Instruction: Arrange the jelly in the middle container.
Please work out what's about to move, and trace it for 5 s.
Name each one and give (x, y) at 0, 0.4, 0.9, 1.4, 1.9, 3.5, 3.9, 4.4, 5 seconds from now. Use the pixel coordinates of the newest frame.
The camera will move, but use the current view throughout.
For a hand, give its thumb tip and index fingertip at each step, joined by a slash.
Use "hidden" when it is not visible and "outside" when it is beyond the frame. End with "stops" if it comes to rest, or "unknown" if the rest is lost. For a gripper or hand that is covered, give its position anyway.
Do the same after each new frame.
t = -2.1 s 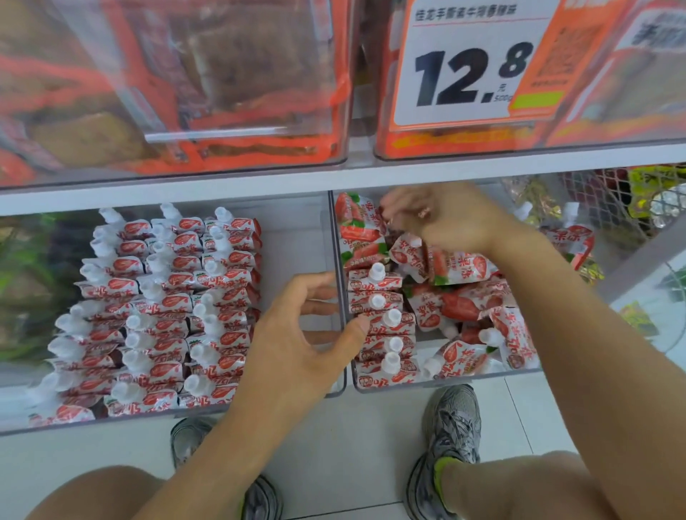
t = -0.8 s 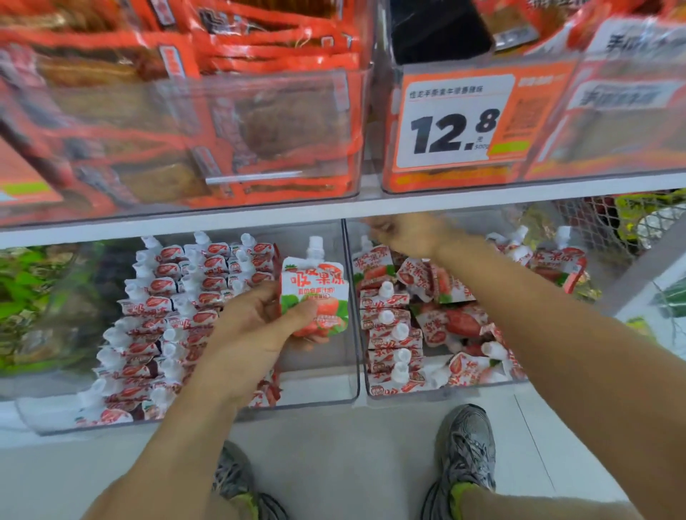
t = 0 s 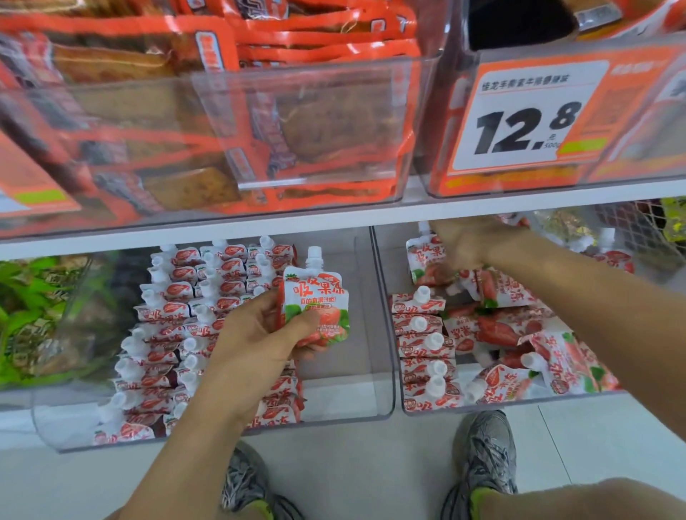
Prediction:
red and white jelly pouch: (314, 306) (328, 305) (341, 309) (343, 286) (357, 270) (413, 266) stops
red and white jelly pouch: (404, 266) (400, 261) (415, 281) (406, 286) stops
red and white jelly pouch: hidden hidden hidden hidden hidden hidden (434, 246) (440, 250) (468, 230)
left hand: (320, 314)/(320, 296) (333, 314)/(331, 293) (345, 314)/(342, 295) (352, 300)/(344, 276) (363, 289)/(353, 259) (419, 345)/(387, 270) stops

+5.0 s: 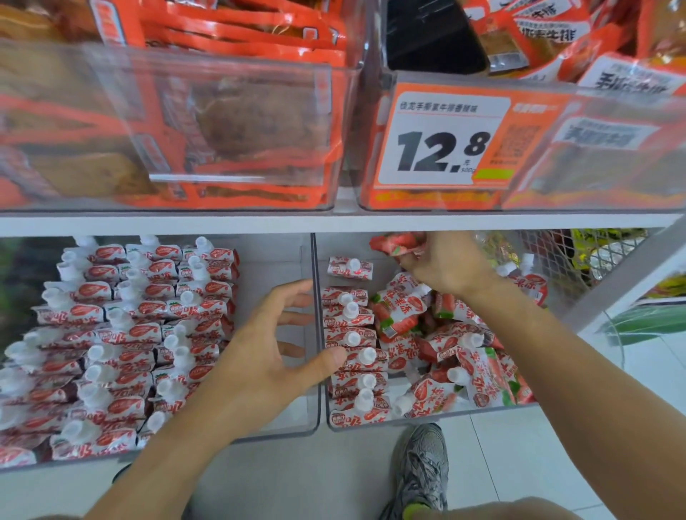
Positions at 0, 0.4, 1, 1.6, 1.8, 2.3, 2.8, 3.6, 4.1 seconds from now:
red and white jelly pouch: (349, 268) (349, 268) (349, 268) (347, 274) (340, 274) (340, 279) stops
red and white jelly pouch: (394, 243) (366, 246) (345, 259) (338, 262) stops
left hand: (345, 358)/(320, 278) (346, 356)/(320, 277) (345, 354)/(320, 278) (345, 355)/(322, 277) (346, 355)/(323, 277) (346, 353)/(320, 277) (348, 346)/(320, 273) (345, 341)/(318, 275) (344, 338)/(317, 274)
right hand: (400, 249)/(405, 236) (369, 255)/(377, 247) (370, 275)/(346, 250) (356, 257)/(344, 252) (340, 269)/(337, 249) (345, 282)/(332, 248) (358, 291)/(340, 249) (400, 260)/(392, 252) (405, 307)/(412, 287)

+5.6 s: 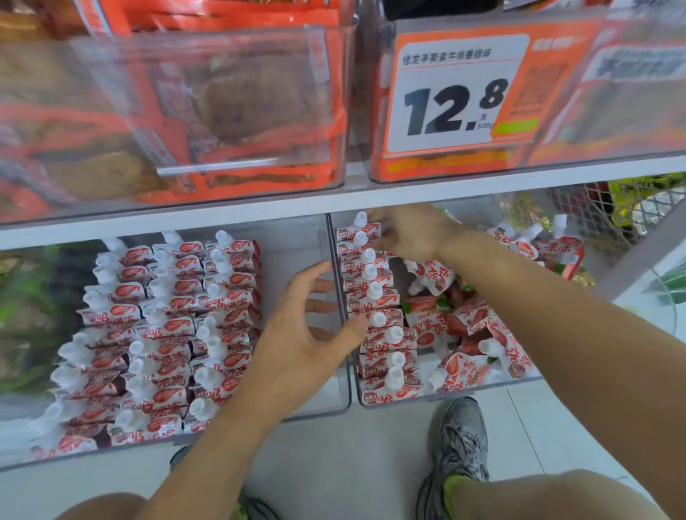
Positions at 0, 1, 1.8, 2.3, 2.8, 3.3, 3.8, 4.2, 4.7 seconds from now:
red and white jelly pouch: (464, 370) (473, 372) (569, 291) (535, 312) (536, 316) (586, 314) (595, 317) (618, 310) (474, 317)
red and white jelly pouch: (426, 327) hidden (442, 324) (443, 306) (467, 365) (440, 359) stops
red and white jelly pouch: hidden hidden (507, 345) (507, 345) (507, 345) (507, 345) (510, 338) (508, 304) (430, 287)
left hand: (368, 318)/(337, 256) (466, 333)/(472, 311) (452, 357)/(447, 308) (450, 319)/(444, 307) (505, 380)/(475, 371) (490, 350)/(505, 315) (511, 346)/(495, 336) (505, 286)/(487, 296) (465, 321)/(430, 277)
right hand: (369, 244)/(360, 220) (472, 374)/(442, 334) (578, 283)/(582, 260) (519, 328)/(521, 285) (519, 301)/(536, 286) (577, 299)/(594, 286) (586, 303)/(601, 288) (604, 293)/(611, 272) (514, 257)/(499, 252)

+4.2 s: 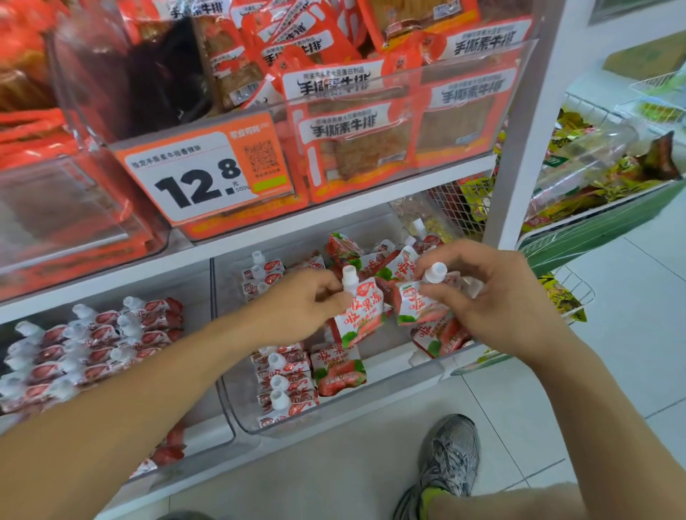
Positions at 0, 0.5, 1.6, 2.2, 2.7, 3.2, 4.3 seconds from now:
red and white jelly pouch: (420, 301) (297, 334) (299, 315) (332, 321) (332, 339) (339, 338) (345, 340)
red and white jelly pouch: (339, 370) (339, 370) (339, 389) (344, 385) stops
red and white jelly pouch: (359, 312) (257, 316) (265, 306) (305, 309) (305, 324) (313, 325) (320, 322)
red and white jelly pouch: hidden hidden hidden (373, 353) (383, 352) (382, 351) (422, 336)
left hand: (357, 297)/(348, 308) (293, 338)/(270, 305) (299, 320)/(276, 283) (337, 321)/(312, 287) (337, 338)/(313, 308) (344, 338)/(319, 296) (348, 339)/(327, 298)
right hand: (422, 288)/(418, 270) (348, 273)/(345, 269) (335, 361)/(335, 359) (371, 373)/(350, 338) (387, 360)/(362, 328) (379, 348)/(370, 311) (435, 331)/(447, 328)

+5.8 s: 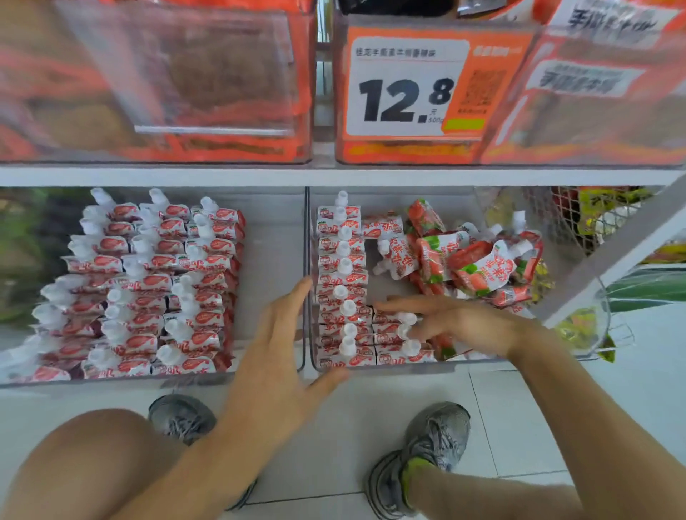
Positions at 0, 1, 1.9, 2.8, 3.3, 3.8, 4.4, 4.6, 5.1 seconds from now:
red and white jelly pouch: (394, 333) (433, 342) (424, 334) (399, 316) stops
red and white jelly pouch: (404, 355) (422, 351) (415, 349) stops
red and white jelly pouch: (388, 317) (415, 325) (416, 319) (395, 299) stops
red and white jelly pouch: (439, 341) (454, 331) (470, 301) (394, 283) (385, 294) (406, 291) (394, 285) stops
red and white jelly pouch: (399, 255) (399, 255) (399, 255) (399, 255) (399, 255) (398, 257) (440, 285) (428, 275) (412, 240)
left hand: (358, 378)/(318, 277) (439, 360)/(412, 326) (445, 357)/(424, 313) (375, 353)/(360, 290) (353, 313)/(338, 268) (443, 372)/(426, 287) (440, 348)/(421, 289) stops
right hand: (403, 334)/(368, 303) (459, 327)/(468, 303) (470, 295)/(476, 273) (420, 271)/(401, 270) (386, 291)/(402, 305) (405, 262)/(400, 219) (461, 293)/(478, 289) (426, 288)/(416, 255) (399, 242)/(435, 229)

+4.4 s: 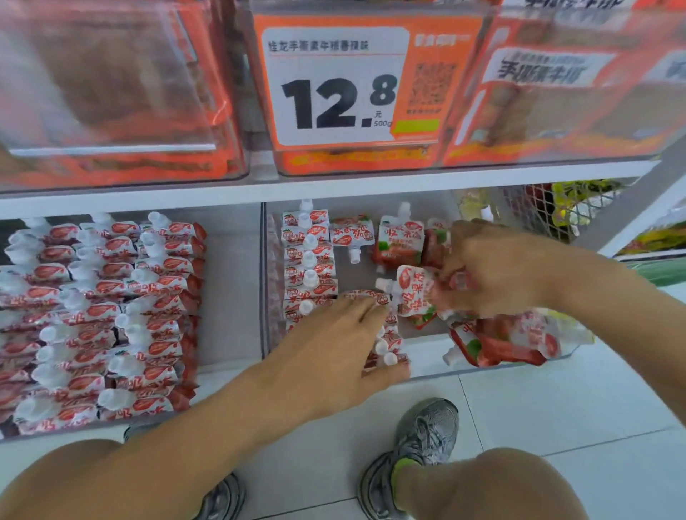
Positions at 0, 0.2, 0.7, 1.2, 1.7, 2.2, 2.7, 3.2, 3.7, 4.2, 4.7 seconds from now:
red and white jelly pouch: (416, 289) (403, 279) (383, 244) (360, 285) (380, 287) (367, 283) (361, 281) hidden hidden hidden hidden
red and white jelly pouch: (352, 232) (352, 232) (352, 232) (352, 232) (352, 232) (347, 234) (348, 242) (353, 267) (355, 267) (356, 270) (370, 268)
red and white jelly pouch: (399, 241) (399, 241) (399, 241) (399, 241) (399, 241) hidden hidden hidden hidden hidden (412, 250)
left hand: (415, 365)/(393, 298) (414, 366)/(396, 295) (415, 364)/(398, 298) (400, 361)/(392, 300) (409, 373)/(380, 253) (408, 373)/(382, 270) (407, 367)/(380, 273) (324, 358)/(272, 266) (316, 352)/(262, 273) (310, 331)/(274, 258) (375, 284)/(356, 268)
right hand: (436, 300)/(454, 293) (399, 296)/(389, 260) (367, 250)/(405, 232) (352, 287)/(347, 272) (401, 295)/(357, 292) (349, 256)/(333, 215) (350, 237)/(352, 235) (370, 265)/(348, 263) (389, 287)/(337, 251) (369, 293)/(338, 256) (414, 246)/(413, 211)

